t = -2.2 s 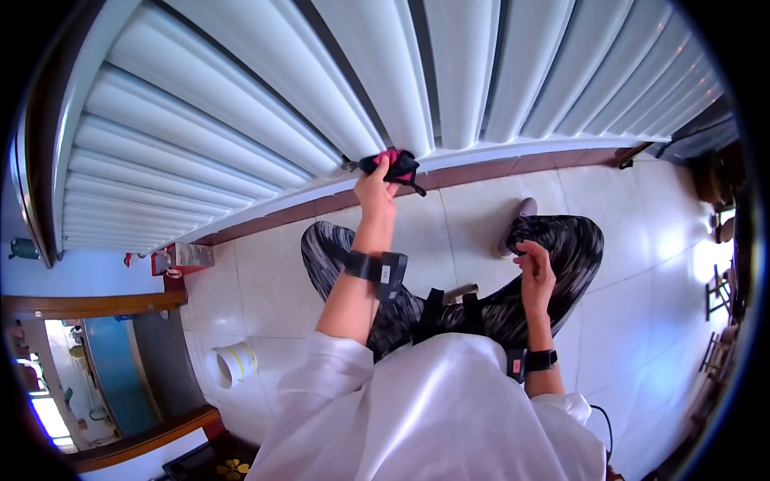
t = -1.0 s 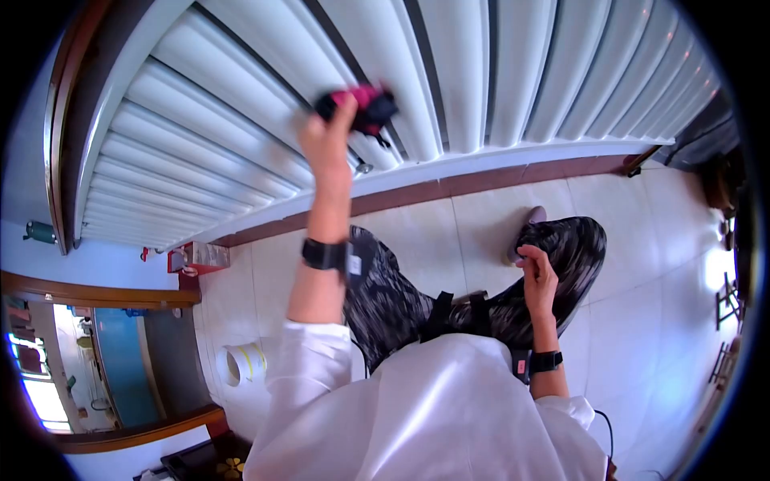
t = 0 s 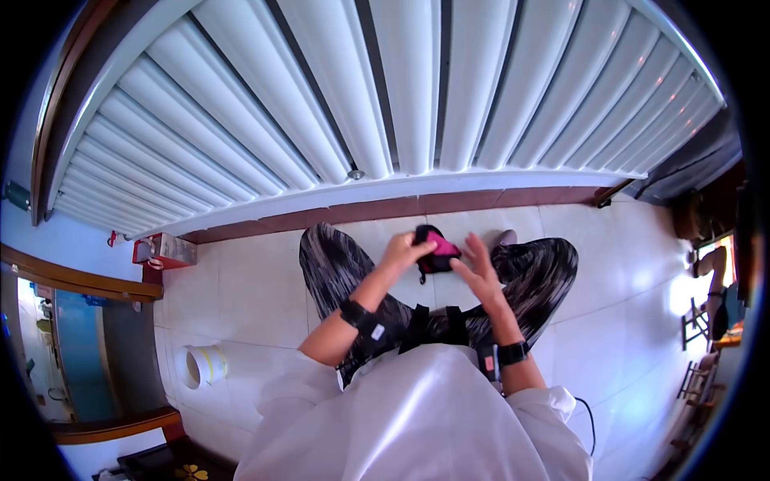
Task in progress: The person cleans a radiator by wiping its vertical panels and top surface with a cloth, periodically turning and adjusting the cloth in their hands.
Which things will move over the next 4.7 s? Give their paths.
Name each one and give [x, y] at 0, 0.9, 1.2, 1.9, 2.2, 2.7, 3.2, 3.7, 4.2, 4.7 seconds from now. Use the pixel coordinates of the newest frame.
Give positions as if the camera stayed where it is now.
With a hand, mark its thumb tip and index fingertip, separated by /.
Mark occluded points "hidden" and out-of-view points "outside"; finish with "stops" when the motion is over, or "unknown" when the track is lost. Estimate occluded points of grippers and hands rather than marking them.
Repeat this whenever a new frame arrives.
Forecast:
black and pink cleaning cloth: [436, 249] [349, 130] [388, 191] [412, 224] [407, 223] [410, 44] [360, 151] [327, 95] [349, 148] [342, 128]
left hand: [432, 243]/[430, 241] [345, 266]/[344, 251] [344, 262]/[346, 249] [390, 220]/[401, 205] [395, 223]/[391, 208] [353, 220]/[350, 205] [348, 271]/[344, 249] [339, 274]/[336, 255] [320, 276]/[315, 258] [317, 279]/[310, 259]
right hand: [455, 260]/[469, 237] [365, 146]/[344, 137] [402, 197]/[393, 190] [429, 216]/[413, 214] [427, 219]/[412, 218] [411, 49]/[438, 17] [380, 161]/[358, 154] [360, 112]/[329, 103] [371, 156]/[348, 148] [366, 144]/[346, 130]

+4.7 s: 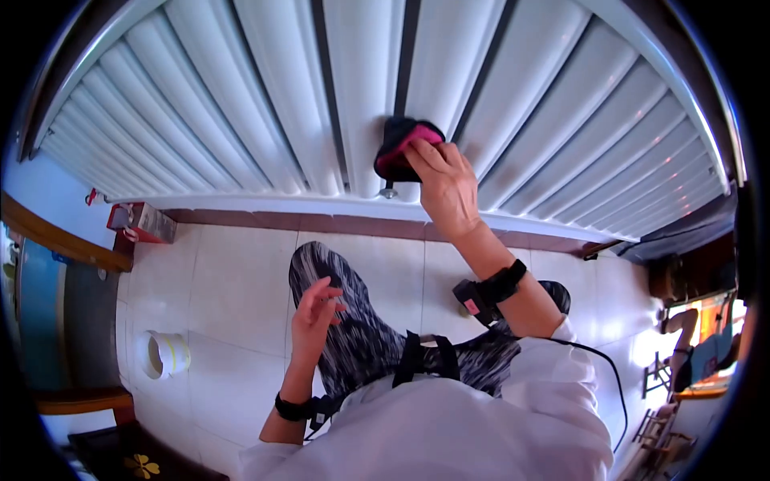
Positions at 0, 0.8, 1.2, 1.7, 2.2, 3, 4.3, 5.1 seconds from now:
black and pink cleaning cloth: [405, 148] [448, 263] [440, 272] [309, 26] [364, 113] [366, 152] [374, 197] [319, 107]
left hand: [332, 303]/[327, 279] [406, 267]/[403, 244] [440, 298]/[425, 247] [303, 32]/[268, 4] [377, 136]/[381, 113] [389, 164]/[383, 147] [381, 200]/[353, 185] [348, 111]/[307, 84]
right hand: [425, 172]/[410, 151] [469, 252]/[451, 246] [442, 277]/[431, 262] [501, 294]/[497, 284] [543, 320]/[574, 308] [546, 307]/[575, 300] stops

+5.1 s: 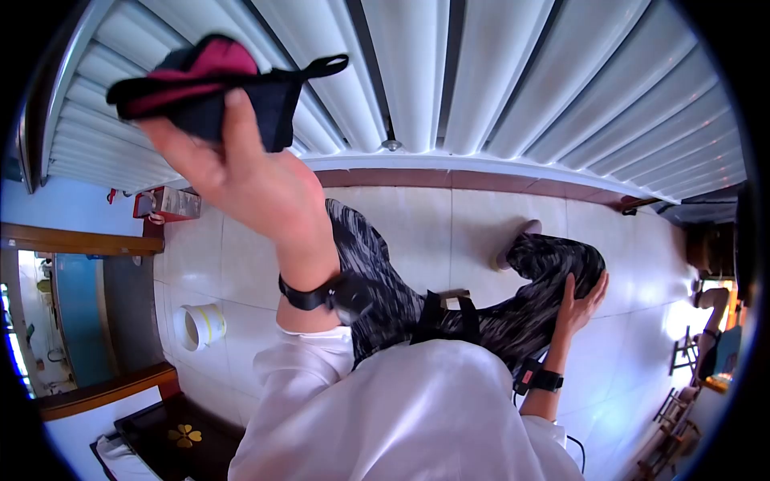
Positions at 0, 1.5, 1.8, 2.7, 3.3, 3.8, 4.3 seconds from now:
black and pink cleaning cloth: [214, 94] [212, 26] [279, 107] [305, 133] [289, 120] [303, 131] [219, 168]
left hand: [244, 87]/[202, 72] [251, 30]/[212, 10] [308, 116]/[277, 100] [327, 137]/[297, 135] [297, 112]/[272, 121] [316, 129]/[288, 134] [204, 161]/[207, 171]

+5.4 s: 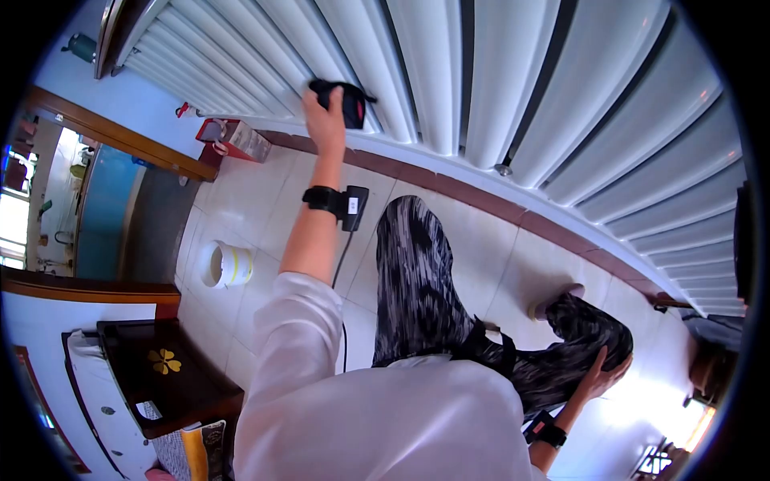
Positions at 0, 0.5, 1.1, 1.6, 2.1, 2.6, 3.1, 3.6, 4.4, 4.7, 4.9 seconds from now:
black and pink cleaning cloth: [342, 102] [365, 137] [435, 165] outside [481, 140] [484, 149] [508, 168] hidden [518, 195] [529, 266] [543, 281]
left hand: [341, 90]/[320, 93] [367, 126]/[345, 126] [435, 153]/[424, 152] unknown

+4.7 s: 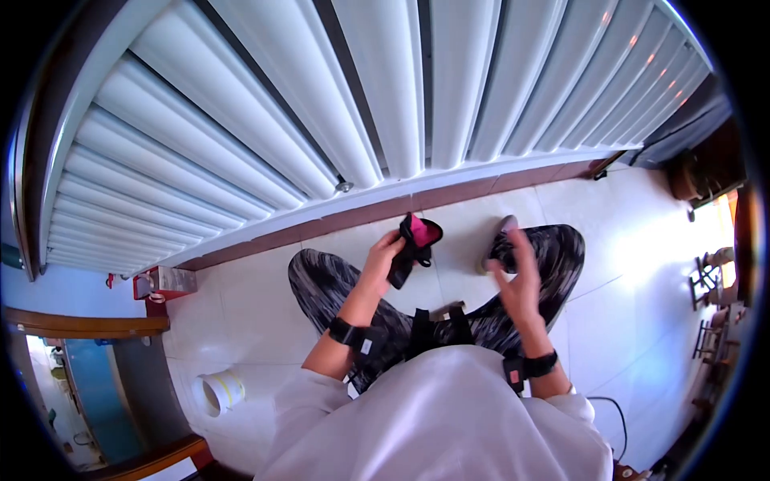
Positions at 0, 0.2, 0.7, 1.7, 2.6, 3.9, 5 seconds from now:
black and pink cleaning cloth: [415, 244] [426, 250] outside outside [510, 119] outside [617, 22]
left hand: [404, 238]/[410, 229] [406, 236]/[426, 228] [370, 251]/[389, 241] [360, 279]/[368, 270] [359, 286]/[366, 275] [371, 274]/[378, 266] outside
right hand: [491, 266]/[513, 230] [432, 252]/[425, 247] outside outside [534, 136]/[519, 110] [617, 18]/outside [581, 42]/[600, 4]

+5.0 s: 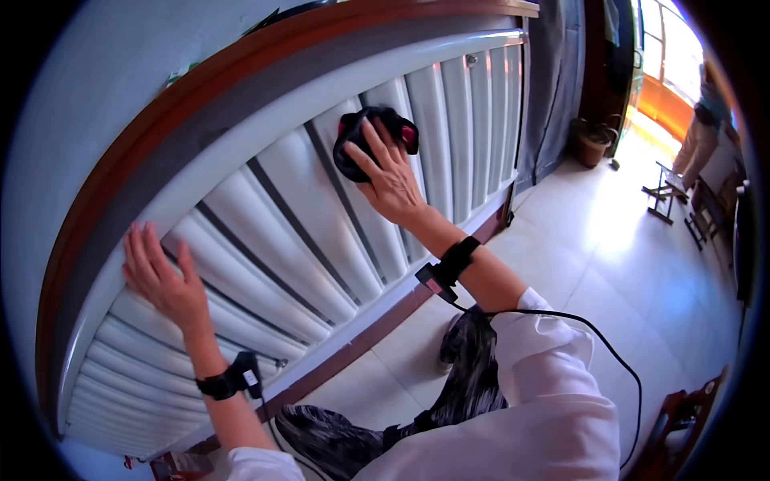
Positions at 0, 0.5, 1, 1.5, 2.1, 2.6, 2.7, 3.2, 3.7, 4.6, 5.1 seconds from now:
black and pink cleaning cloth: [371, 142] [433, 95] [437, 239] [387, 109] [421, 254] [407, 173] [417, 221] [417, 224] [412, 186] [393, 261] [359, 169]
left hand: [178, 241]/[152, 222] [151, 243]/[124, 223] [155, 238]/[129, 217] [155, 237]/[129, 218] [162, 239]/[133, 216] [159, 239]/[131, 218] [158, 242]/[129, 219] [166, 241]/[134, 216] stops
right hand: [357, 184]/[345, 146] [431, 99]/[443, 74] [432, 243]/[448, 229] [381, 113]/[405, 85] [417, 258]/[432, 241] [402, 175]/[417, 156] [411, 219]/[423, 205] [412, 222]/[431, 214] [406, 183]/[425, 180] [385, 267]/[402, 246] [347, 183]/[371, 144]

